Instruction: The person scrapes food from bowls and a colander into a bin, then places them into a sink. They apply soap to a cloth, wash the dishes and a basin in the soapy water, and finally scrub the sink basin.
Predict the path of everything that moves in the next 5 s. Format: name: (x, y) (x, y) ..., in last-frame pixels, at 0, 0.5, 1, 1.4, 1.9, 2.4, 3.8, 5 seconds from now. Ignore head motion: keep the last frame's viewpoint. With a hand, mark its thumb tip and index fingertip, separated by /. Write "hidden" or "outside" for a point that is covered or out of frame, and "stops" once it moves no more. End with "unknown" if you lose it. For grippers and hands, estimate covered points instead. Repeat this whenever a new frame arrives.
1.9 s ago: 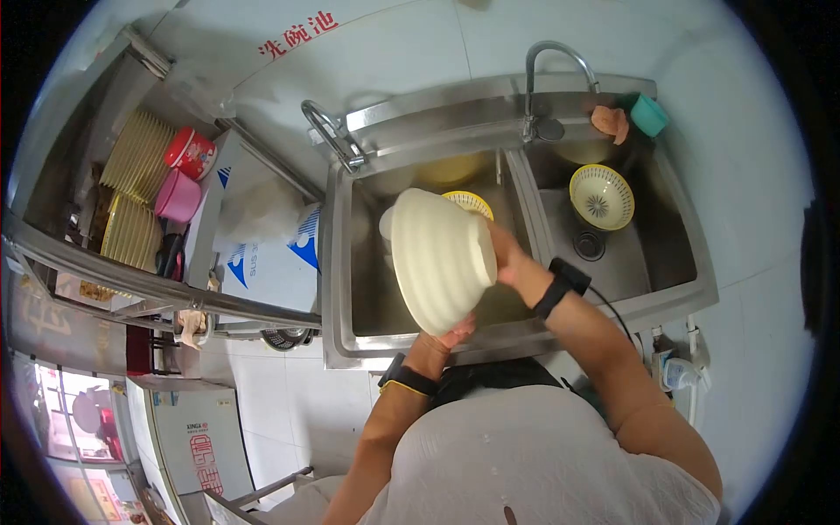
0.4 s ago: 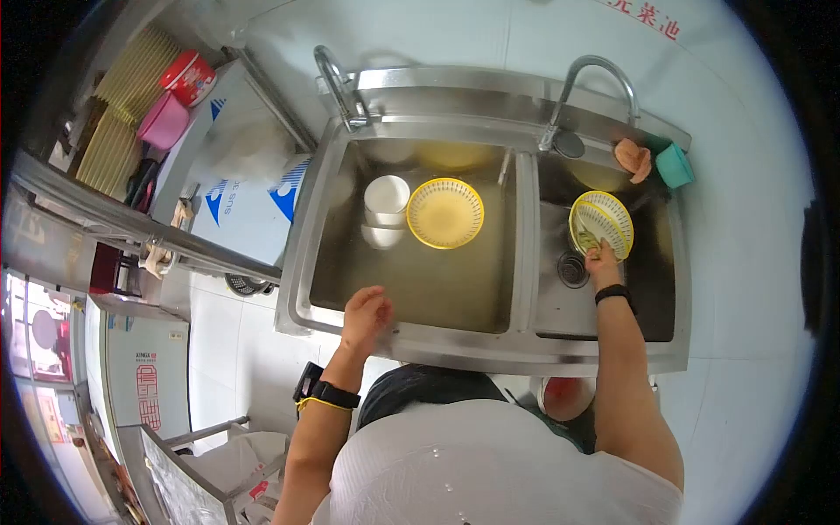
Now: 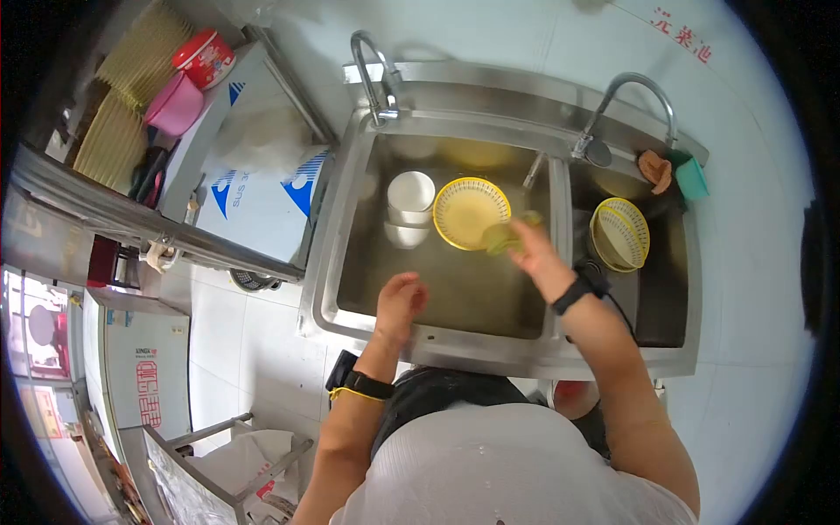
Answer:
large yellow-rimmed cream bowl: (471, 214) (469, 213) (464, 229) (433, 225) (452, 247) (448, 256) (452, 209) (459, 236)
green dishcloth: (507, 235) (491, 259) (514, 247) (510, 238) (469, 232) (479, 263) (473, 253) (494, 251)
left hand: (416, 287)/(417, 278) (384, 291)/(386, 286) (396, 272)/(399, 267) (401, 230)/(420, 226) (434, 272)/(443, 249) (422, 272)/(433, 242) (434, 259)/(410, 227) (412, 241)/(416, 238)
right hand: (505, 224)/(507, 226) (493, 243)/(499, 243) (501, 249)/(505, 243) (493, 238)/(492, 230) (465, 233)/(475, 221) (484, 276)/(482, 267) (475, 236)/(474, 230) (495, 237)/(500, 231)

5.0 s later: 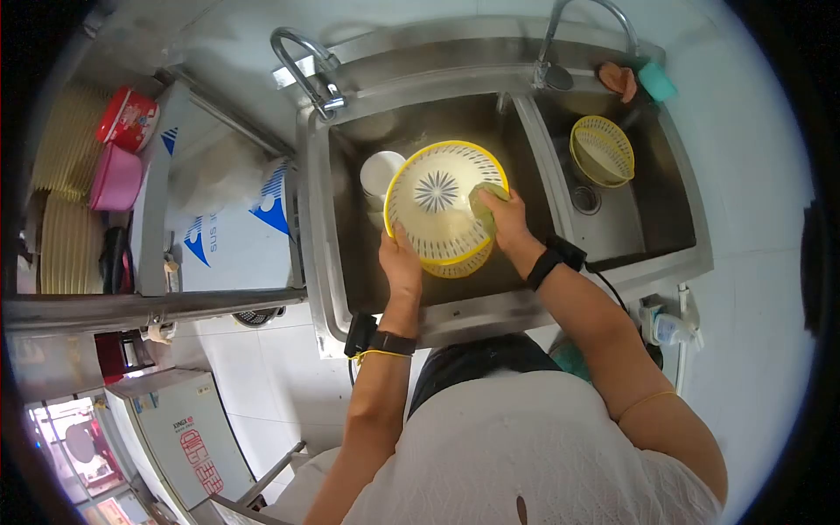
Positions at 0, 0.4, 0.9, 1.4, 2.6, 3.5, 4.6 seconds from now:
large yellow-rimmed cream bowl: (445, 203) (465, 186) (456, 172) (376, 202) (462, 219) (436, 217) (417, 220)
green dishcloth: (484, 206) (477, 216) (452, 230) (453, 229) (444, 138) (436, 242) (510, 241)
left hand: (399, 225)/(401, 220) (433, 232)/(433, 220) (424, 217)/(423, 208) (394, 239)/(390, 230) (459, 269)/(465, 274) (402, 239)/(425, 215) (372, 238)/(394, 217)
right hand: (481, 192)/(484, 184) (481, 198)/(480, 192) (452, 218)/(447, 205) (456, 240)/(448, 227) (454, 137)/(433, 144) (446, 261)/(443, 230) (511, 228)/(510, 215)

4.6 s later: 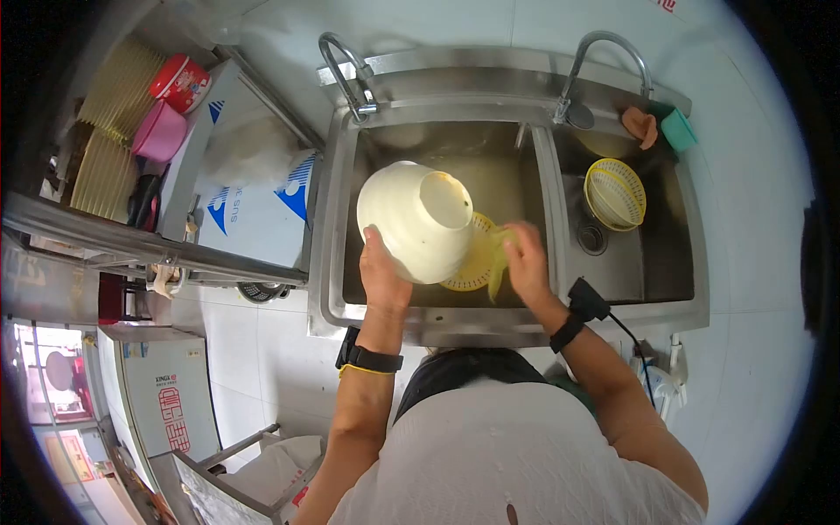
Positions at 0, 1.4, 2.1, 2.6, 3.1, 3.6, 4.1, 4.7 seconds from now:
large yellow-rimmed cream bowl: (413, 220) (368, 240) (371, 230) (414, 222) (416, 215) (422, 201) (419, 209) (430, 204)
green dishcloth: (497, 256) (456, 247) (427, 215) (441, 176) (451, 198) (469, 194) (459, 215) (510, 229)
left hand: (370, 228)/(394, 215) (329, 251)/(349, 243) (343, 231)/(366, 224) (365, 215)/(392, 215) (372, 214)/(394, 209) (372, 199)/(400, 197) (378, 204)/(403, 200) (361, 214)/(390, 192)
right hand: (499, 245)/(501, 232) (456, 254)/(453, 245) (431, 230)/(425, 212) (444, 173)/(435, 172) (469, 205)/(473, 187) (481, 200)/(481, 182) (461, 225)/(455, 209) (514, 238)/(512, 214)

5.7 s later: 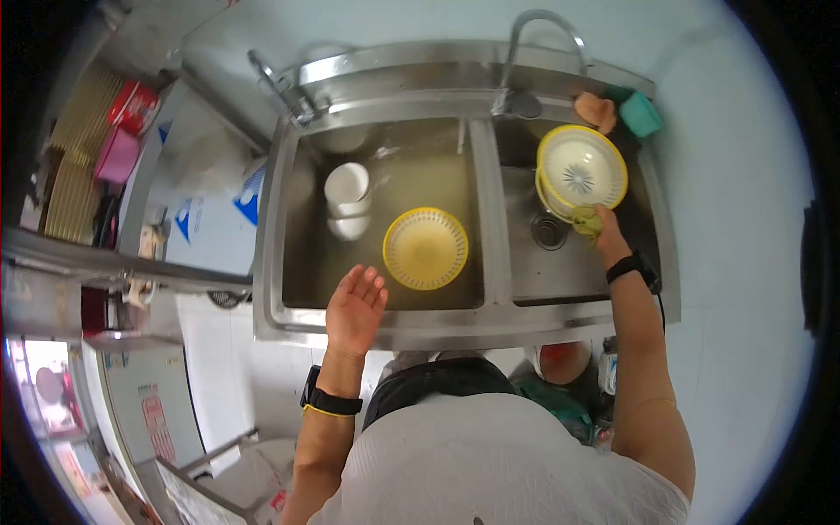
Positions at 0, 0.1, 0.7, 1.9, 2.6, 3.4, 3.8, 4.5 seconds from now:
large yellow-rimmed cream bowl: (581, 169) (582, 176) (571, 184) stops
green dishcloth: (587, 222) (584, 215) (507, 219) (258, 416) (208, 477) (319, 317) (324, 313) (335, 310)
left hand: (348, 277)/(362, 269) (337, 300)/(347, 293) (274, 364)/(282, 356) (248, 421)/(251, 414) (195, 477)/(197, 469) (314, 319)/(317, 311) (320, 312)/(321, 306) (329, 309)/(332, 302)
right hand: (592, 200)/(584, 201) (591, 199)/(582, 198) (520, 200)/(497, 211) (310, 345)/(314, 346) (307, 354)/(309, 353) (320, 287)/(323, 283) stops

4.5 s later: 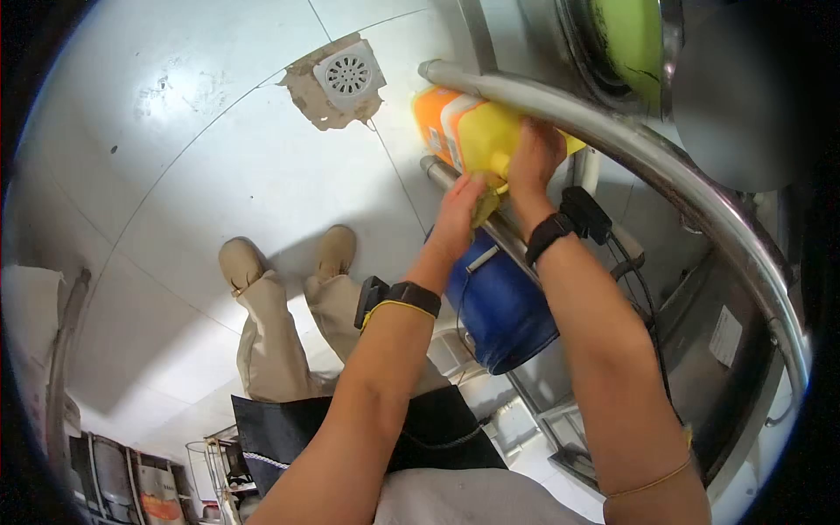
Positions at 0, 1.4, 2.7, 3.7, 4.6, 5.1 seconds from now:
large yellow-rimmed cream bowl: (668, 443) (668, 443) (647, 349) (674, 420) (716, 426) (722, 429)
green dishcloth: (486, 199) (704, 510) (678, 405) (686, 388) (708, 432) (696, 447)
left hand: (480, 180)/(491, 172) (714, 506)/(721, 486) (660, 368)/(657, 355) (674, 447)/(683, 423) (709, 452)/(722, 434) (726, 450)/(725, 433)
right hand: (522, 123)/(526, 114) (698, 522)/(712, 503) (683, 406)/(682, 394) (691, 387)/(689, 378) (702, 434)/(710, 428) (687, 452)/(692, 449)

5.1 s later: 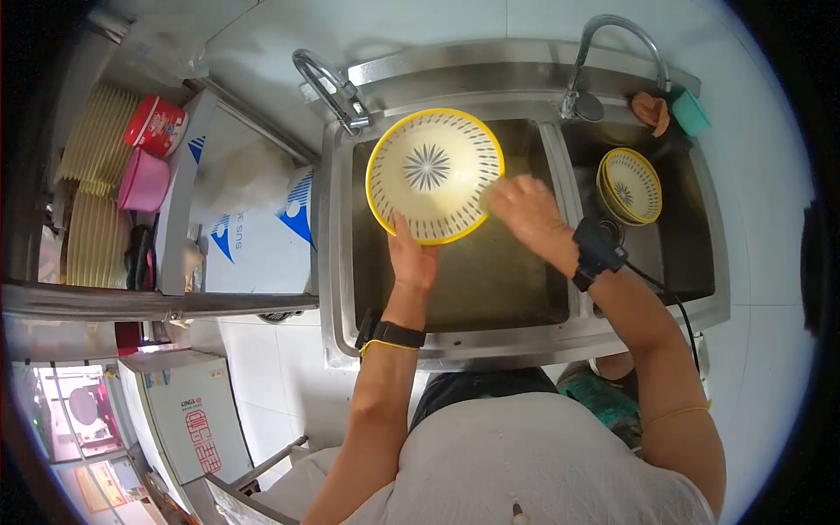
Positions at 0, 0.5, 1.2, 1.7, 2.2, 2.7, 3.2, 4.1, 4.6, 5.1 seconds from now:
large yellow-rimmed cream bowl: (434, 176) (468, 182) (457, 225) (443, 212) (441, 239) (432, 239) (423, 237) (470, 236) (481, 225) (447, 207)
green dishcloth: (492, 197) (451, 226) (520, 202) (451, 229) (503, 229) (469, 235) (476, 242) (630, 339) (619, 335) (595, 337)
left hand: (396, 214)/(409, 201) (465, 239)/(469, 230) (398, 223)/(435, 205) (414, 235)/(430, 222) (390, 244)/(410, 227) (387, 238)/(406, 227) (375, 229)/(395, 222) (475, 270)/(478, 258) (464, 213)/(460, 215) (381, 207)/(416, 192)
right hand: (506, 211)/(497, 203) (464, 225)/(458, 200) (515, 189)/(500, 191) (459, 239)/(466, 209) (500, 208)/(497, 212) (469, 241)/(461, 229) (495, 249)/(480, 240) (632, 340)/(635, 324) (619, 334)/(621, 318) (598, 336)/(599, 318)

